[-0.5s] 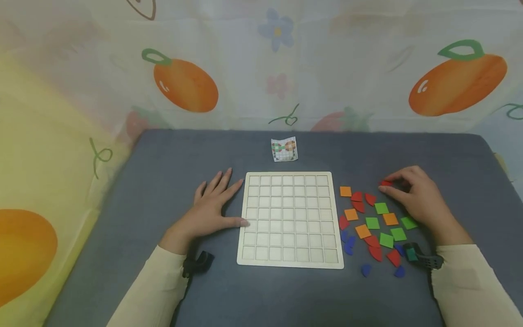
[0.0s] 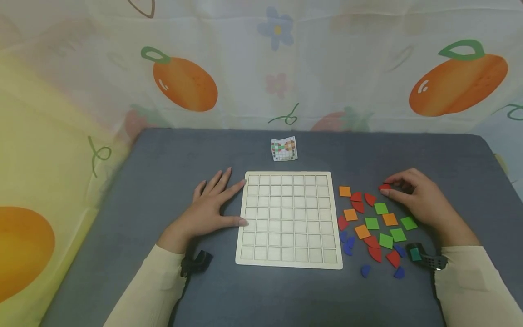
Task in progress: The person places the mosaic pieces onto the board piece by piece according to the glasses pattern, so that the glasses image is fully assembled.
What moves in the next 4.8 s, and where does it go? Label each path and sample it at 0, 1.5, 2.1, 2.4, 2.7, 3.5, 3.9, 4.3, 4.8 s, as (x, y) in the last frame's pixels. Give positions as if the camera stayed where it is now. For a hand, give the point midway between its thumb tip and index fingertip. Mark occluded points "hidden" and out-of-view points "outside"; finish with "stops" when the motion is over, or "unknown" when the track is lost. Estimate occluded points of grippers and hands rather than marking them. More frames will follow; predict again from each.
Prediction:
red quarter-circle tile: (385, 187) (339, 182) (265, 190) (257, 189) (253, 190) stops
right hand: (377, 188) (334, 183) (263, 187) (254, 185) (250, 186) (247, 189) (246, 190) (251, 183) (282, 180)

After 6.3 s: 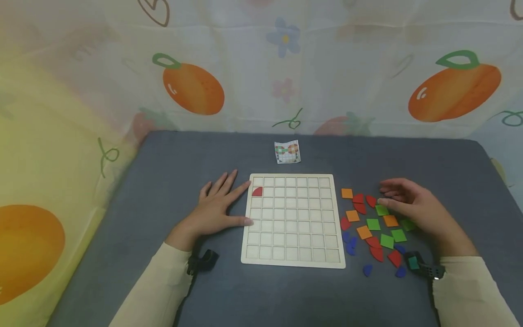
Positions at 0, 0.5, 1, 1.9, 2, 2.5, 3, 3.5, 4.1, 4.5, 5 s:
green square tile: (382, 210) (382, 204) (389, 198) (366, 193) (360, 193) (332, 196) (300, 196) (279, 194) (269, 191) stops
right hand: (374, 192) (372, 203) (375, 195) (357, 191) (352, 192) (326, 197) (297, 198) (274, 195) (264, 191) (264, 190) (266, 183)

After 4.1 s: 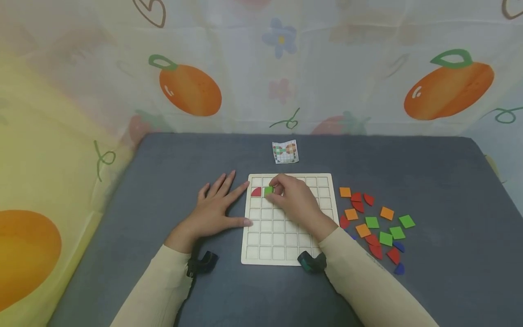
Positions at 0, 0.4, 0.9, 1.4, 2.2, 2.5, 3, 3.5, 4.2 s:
right hand: (263, 191) (263, 191) (265, 183) (275, 176) (328, 170) (351, 170) (364, 182) (357, 195) (357, 197)

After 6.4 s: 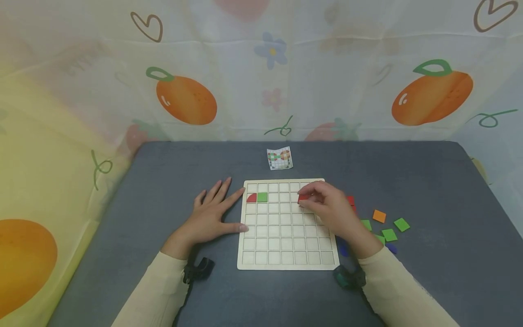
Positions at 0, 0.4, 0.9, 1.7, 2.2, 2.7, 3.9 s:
red quarter-circle tile: (302, 198) (283, 195) (274, 193) (273, 197) stops
right hand: (294, 200) (276, 197) (266, 193) (267, 189) (277, 188) (317, 186) (334, 199)

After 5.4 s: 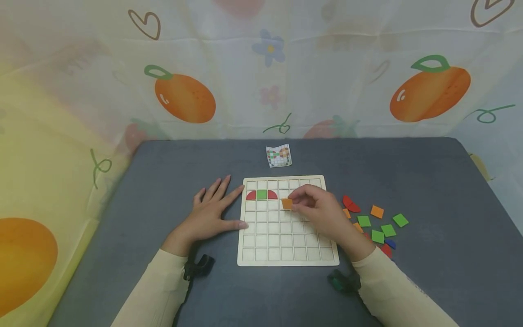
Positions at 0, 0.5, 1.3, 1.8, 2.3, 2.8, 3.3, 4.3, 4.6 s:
orange square tile: (288, 203) (262, 204) (250, 204) stops
right hand: (285, 204) (260, 204) (247, 204) (246, 203) (245, 201) (257, 193) (289, 189) (336, 208) (336, 214)

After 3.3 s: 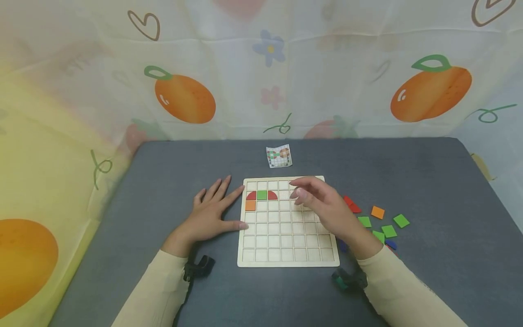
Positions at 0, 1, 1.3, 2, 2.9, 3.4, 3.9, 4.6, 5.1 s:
orange square tile: (344, 214) (344, 214) (344, 214) (345, 203) (306, 200) (279, 204) (273, 204) stops
right hand: (289, 189) (336, 209) (337, 215) (340, 204) (303, 200) (277, 201) (270, 200) (269, 198) (280, 192)

